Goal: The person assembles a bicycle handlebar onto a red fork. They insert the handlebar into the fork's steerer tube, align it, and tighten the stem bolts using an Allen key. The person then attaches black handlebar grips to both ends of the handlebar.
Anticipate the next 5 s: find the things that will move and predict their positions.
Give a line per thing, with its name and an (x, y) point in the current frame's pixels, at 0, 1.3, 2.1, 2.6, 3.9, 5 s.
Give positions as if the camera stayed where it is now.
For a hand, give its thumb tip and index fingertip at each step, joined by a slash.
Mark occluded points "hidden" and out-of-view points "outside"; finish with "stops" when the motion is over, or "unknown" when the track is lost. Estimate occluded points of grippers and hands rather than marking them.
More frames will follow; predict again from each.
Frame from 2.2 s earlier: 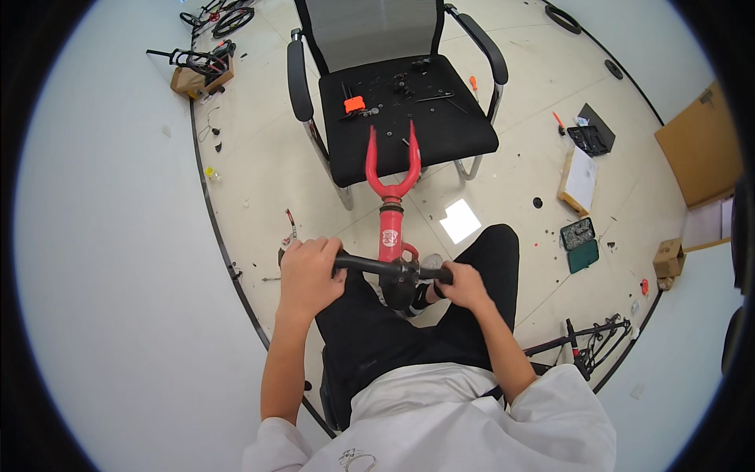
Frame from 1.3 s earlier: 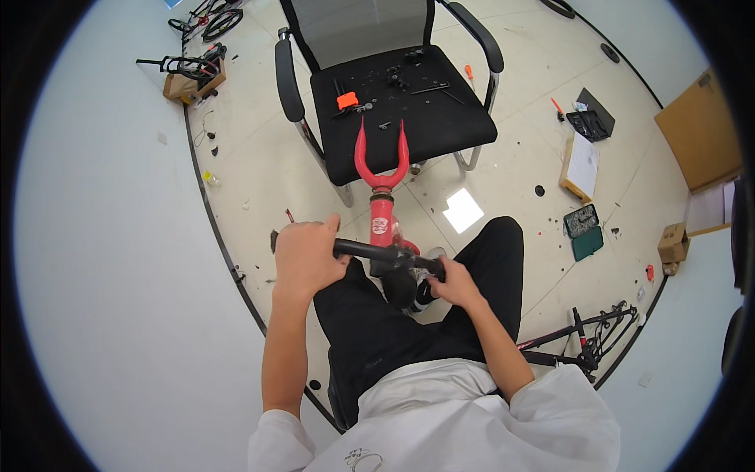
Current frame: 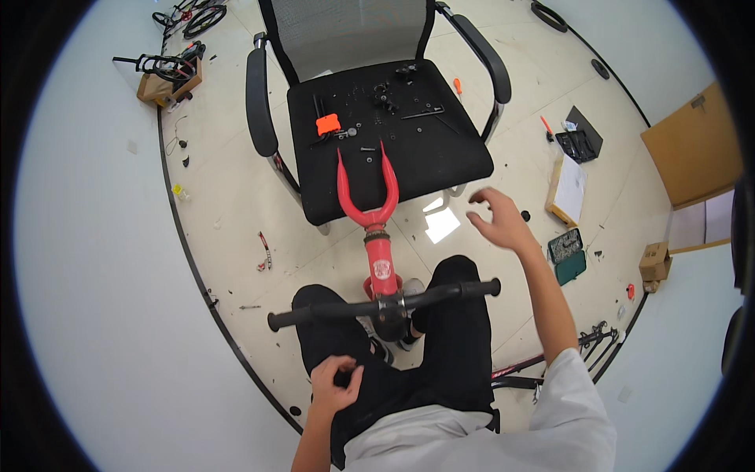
black Allen key: (422, 114) (422, 114) (467, 132) (405, 275) (414, 143) (404, 151)
black Allen key: (447, 124) (432, 152) (430, 159) (430, 159) (429, 150) (395, 299)
left hand: (358, 367)/(352, 363) (371, 376)/(366, 374) (351, 352)/(346, 352) (395, 315)/(371, 288) (398, 320)/(375, 295) (408, 315)/(376, 292)
right hand: (472, 215)/(475, 202) (436, 157)/(443, 153) (457, 140)/(456, 149) (411, 277)/(408, 269) (431, 155)/(440, 146) (412, 288)/(413, 282)

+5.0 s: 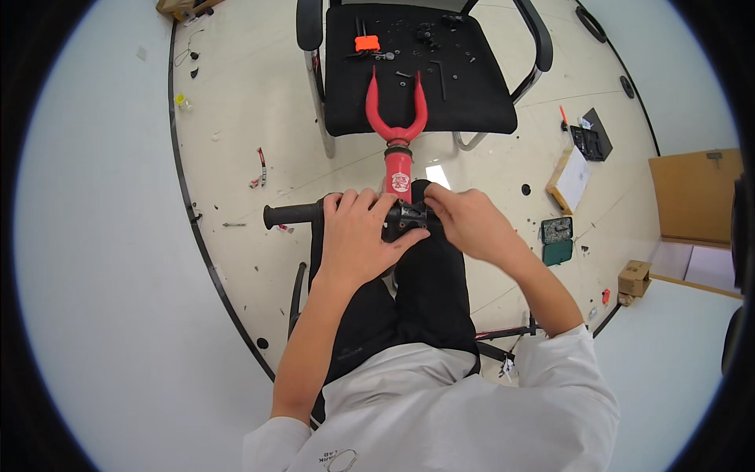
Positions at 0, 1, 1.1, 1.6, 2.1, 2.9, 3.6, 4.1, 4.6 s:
black Allen key: (419, 208) (422, 202) (423, 201) (449, 193) (431, 176) (365, 184) (414, 209) (431, 216) (405, 167)
left hand: (422, 235)/(392, 204) (421, 234)/(395, 202) (420, 234)/(394, 203) (419, 233)/(392, 206) (418, 233)/(391, 201) (417, 232)/(393, 202) (380, 236)/(371, 220) (390, 236)/(356, 216) (402, 234)/(356, 222)
right hand: (432, 205)/(432, 201) (429, 206)/(430, 198) (429, 205)/(430, 198) (438, 171)/(444, 160) (431, 98)/(420, 106) (315, 162)/(321, 158) (322, 240)/(328, 230) (411, 261)/(413, 258) (382, 122)/(380, 129)

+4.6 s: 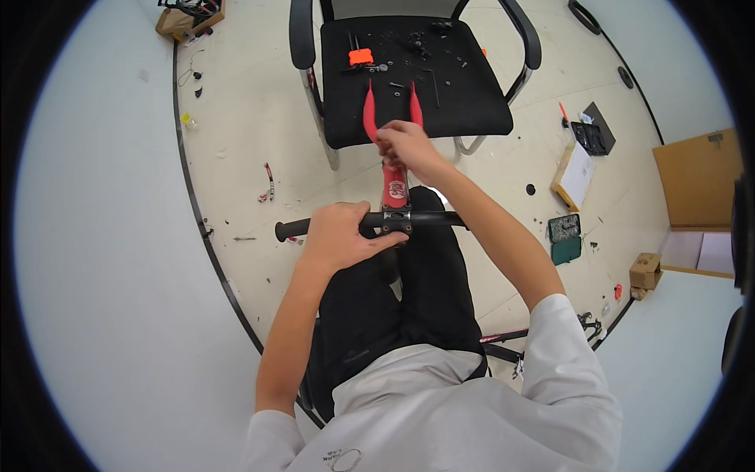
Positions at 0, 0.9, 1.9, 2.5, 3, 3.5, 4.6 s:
black Allen key: (400, 175) (384, 195) (421, 205) (388, 207) (365, 208) (432, 235) (418, 169)
left hand: (400, 239)/(356, 230) (370, 201)/(369, 194) (468, 259)/(481, 232) (461, 189)/(463, 185) (342, 204)/(342, 203) (422, 245)/(419, 213) (396, 203)/(398, 193)
right hand: (376, 133)/(374, 140) (406, 198)/(402, 191) (405, 202)/(399, 192) (452, 195)/(448, 190) (449, 203)/(449, 202) (415, 202)/(404, 189) (418, 184)/(417, 173)

